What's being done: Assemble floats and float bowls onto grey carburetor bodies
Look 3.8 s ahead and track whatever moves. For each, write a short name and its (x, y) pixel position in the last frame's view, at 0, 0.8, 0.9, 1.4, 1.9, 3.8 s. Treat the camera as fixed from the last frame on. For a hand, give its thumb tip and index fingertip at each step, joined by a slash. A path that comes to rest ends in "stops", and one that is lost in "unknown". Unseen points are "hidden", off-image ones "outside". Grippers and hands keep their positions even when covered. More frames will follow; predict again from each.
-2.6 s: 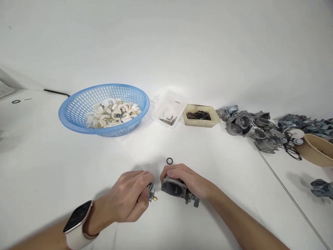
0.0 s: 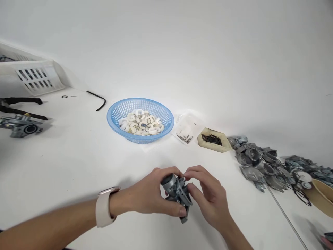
grey carburetor body: (177, 194) (178, 203) stops
left hand: (185, 215)/(183, 187) (177, 217)/(184, 192) (177, 217)/(184, 191) (177, 216)/(184, 189) (180, 221)/(185, 194) (179, 215)/(179, 191)
right hand: (190, 184)/(184, 178) (193, 186)/(184, 185) (189, 188)/(184, 187) (187, 187)/(184, 188) (216, 164)/(197, 169) (189, 186)/(193, 202)

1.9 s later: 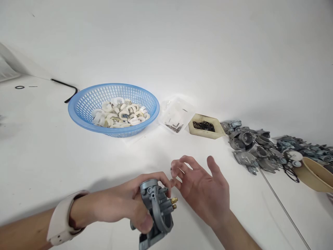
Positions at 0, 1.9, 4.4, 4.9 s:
grey carburetor body: (155, 212) (156, 210) (133, 177) (142, 170)
left hand: (154, 237)/(168, 195) (156, 225)/(161, 192) (141, 200)/(145, 165) (150, 189)/(151, 162)
right hand: (204, 156)/(181, 165) (171, 186)/(178, 202) (199, 118)/(199, 116) (198, 120)/(198, 118)

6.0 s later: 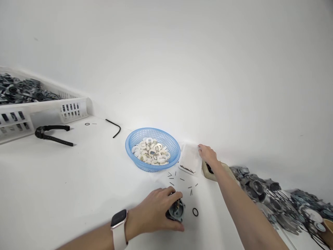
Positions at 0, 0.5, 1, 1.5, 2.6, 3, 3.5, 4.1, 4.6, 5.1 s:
grey carburetor body: (175, 210) (174, 208) (174, 208) (177, 217) (181, 230) (181, 229) (181, 232) (186, 232) stops
white plastic float: hidden hidden (166, 153) (203, 216) (183, 226) (183, 226) (181, 228) (183, 228) stops
small metal hinge pin: (197, 185) (197, 185) (197, 185) (197, 185) hidden hidden (201, 209) (195, 218) (193, 222) (192, 229)
left hand: (184, 236)/(183, 199) (180, 234)/(181, 192) (175, 232)/(181, 192) (177, 237)/(177, 211) (178, 246)/(163, 226) outside/(188, 203) outside/(184, 217) (182, 234)/(190, 219) (183, 235)/(189, 221) (187, 234)/(190, 219)
right hand: (197, 150)/(199, 148) (171, 151)/(172, 149) (166, 157)/(167, 157) (203, 218)/(199, 209) (205, 193)/(198, 191) (202, 186)/(196, 188) (206, 212)/(202, 214) (195, 220)/(194, 219) (192, 217)/(191, 217) (195, 233)/(189, 217)

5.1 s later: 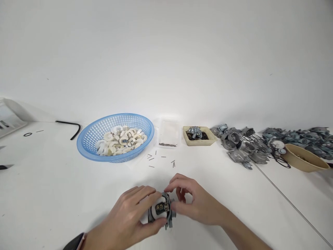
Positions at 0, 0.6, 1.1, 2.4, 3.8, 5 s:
grey carburetor body: (162, 210) (163, 209) (161, 207) (310, 193) hidden hidden
white plastic float: (159, 208) (160, 207) (159, 206) (312, 191) hidden hidden
left hand: (163, 212)/(164, 197) (164, 214)/(163, 197) (157, 209)/(158, 187) (158, 201)/(160, 184) (155, 206)/(150, 201) (154, 206)/(151, 200)
right hand: (171, 208)/(164, 195) (173, 216)/(167, 204) (166, 236)/(158, 189) (315, 180)/(307, 176) (171, 163)/(176, 160) (164, 158)/(165, 152)

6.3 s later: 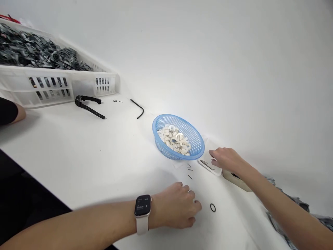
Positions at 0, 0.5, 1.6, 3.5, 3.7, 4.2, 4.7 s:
bunch of small metal pins: (189, 169) (189, 169) hidden hidden (206, 163) hidden hidden
right hand: (213, 159)/(214, 161) (195, 170)/(194, 166) unknown

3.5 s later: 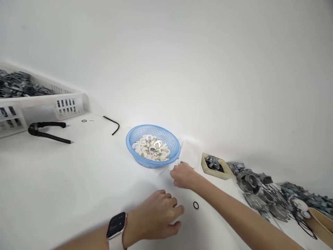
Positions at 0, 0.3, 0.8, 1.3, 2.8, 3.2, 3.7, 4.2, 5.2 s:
bunch of small metal pins: hidden (187, 165) hidden hidden (194, 163) (194, 163) (193, 162) hidden hidden
right hand: (176, 177)/(178, 172) (198, 164)/(201, 162) (184, 173)/(185, 168) unknown

